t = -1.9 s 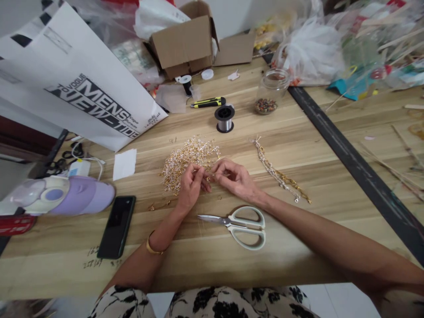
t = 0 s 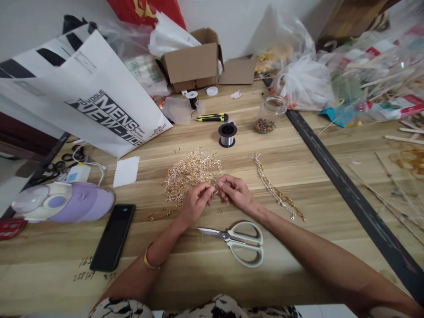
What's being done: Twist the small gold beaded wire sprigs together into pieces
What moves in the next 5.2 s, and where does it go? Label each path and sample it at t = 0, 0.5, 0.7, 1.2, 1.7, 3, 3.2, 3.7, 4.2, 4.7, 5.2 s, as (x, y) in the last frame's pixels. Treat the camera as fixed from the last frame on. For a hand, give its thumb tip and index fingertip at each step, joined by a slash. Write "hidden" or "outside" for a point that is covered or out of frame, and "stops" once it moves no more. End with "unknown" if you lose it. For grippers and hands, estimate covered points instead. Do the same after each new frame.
gold beaded wire strand: (215, 185) (217, 187) (217, 187) (219, 186) (215, 185) (207, 190) (211, 188) (211, 190) stops
left hand: (215, 189)/(215, 196) (218, 195)/(219, 195) (218, 194)/(217, 196) (217, 192)/(214, 196) (211, 185)/(208, 190) (211, 193)/(214, 195) stops
right hand: (218, 183)/(221, 190) (218, 183)/(221, 190) (217, 184)/(220, 191) (221, 179)/(223, 186) (221, 184)/(223, 184) (209, 194)/(208, 194) (213, 188)/(214, 188) (215, 189)/(214, 191) stops

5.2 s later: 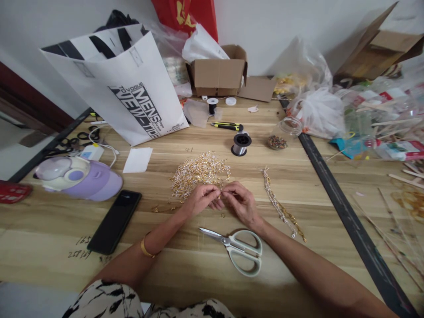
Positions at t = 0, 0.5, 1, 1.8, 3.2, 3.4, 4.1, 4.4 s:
left hand: (225, 192)/(223, 201) (224, 192)/(221, 199) (226, 197)/(220, 203) (224, 198)/(222, 199) (221, 189)/(218, 190) (221, 191)/(219, 194) stops

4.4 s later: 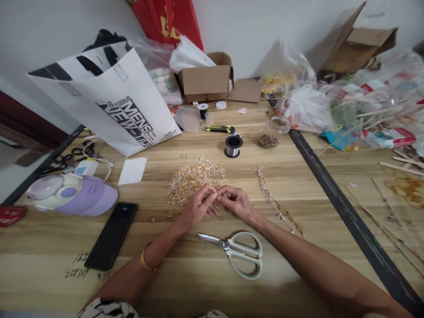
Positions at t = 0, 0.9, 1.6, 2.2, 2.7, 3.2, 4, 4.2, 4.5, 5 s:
gold beaded wire strand: (217, 194) (219, 194) (221, 192) (221, 192) (219, 194) (219, 195) (218, 196) (217, 198) (213, 202) (212, 203)
left hand: (218, 195)/(216, 197) (209, 204)/(210, 205) (197, 218)/(200, 212) (190, 214)/(195, 211) (185, 213)/(188, 212) (184, 216)/(188, 215) (186, 217)/(188, 219) (188, 222)/(189, 226) stops
right hand: (216, 198)/(217, 200) (224, 189)/(224, 193) (226, 187)/(228, 192) (225, 188)/(227, 192) (222, 190)/(225, 195) (221, 191)/(224, 196) (222, 192)/(224, 196) (219, 195)/(222, 200) (216, 201)/(220, 205) (216, 203)/(219, 207)

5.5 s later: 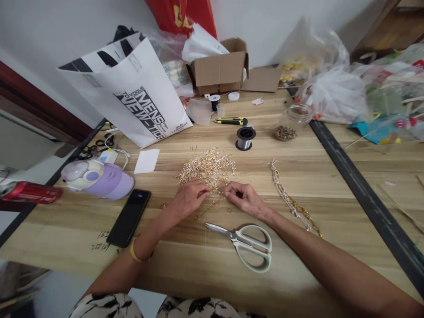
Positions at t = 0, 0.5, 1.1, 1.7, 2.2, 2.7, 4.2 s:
left hand: (208, 193)/(210, 195) (211, 190)/(211, 193) (212, 189)/(213, 192) (209, 183)/(209, 186) (211, 185)/(210, 183) (213, 186)/(213, 185) (215, 190)/(215, 186)

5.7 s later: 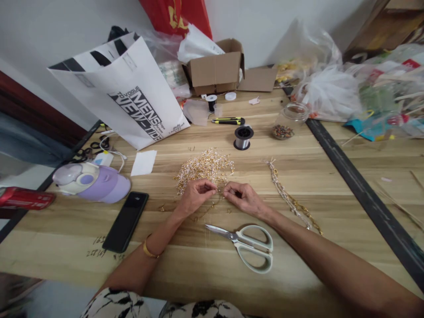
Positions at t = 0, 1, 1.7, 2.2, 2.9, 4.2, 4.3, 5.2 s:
left hand: (218, 193)/(217, 191) (221, 194)/(223, 196) (221, 193)/(223, 195) (219, 193)/(223, 189) (221, 194)/(227, 192) (221, 197)/(229, 191) (220, 197)/(229, 191) (218, 190)/(220, 193)

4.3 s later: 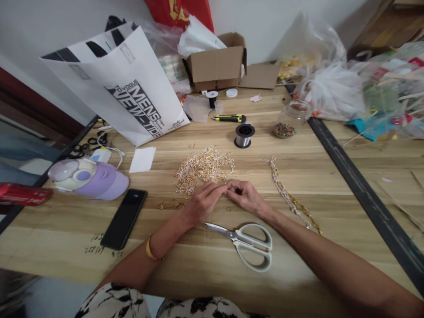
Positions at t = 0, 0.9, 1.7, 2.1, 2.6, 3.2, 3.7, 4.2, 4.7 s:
left hand: (220, 196)/(229, 189) (218, 189)/(220, 191) (214, 180)/(213, 183) (219, 190)/(220, 190) (222, 194)/(226, 195) (222, 194)/(222, 197) (221, 192)/(221, 195) (219, 190)/(222, 190) (222, 196)/(224, 197)

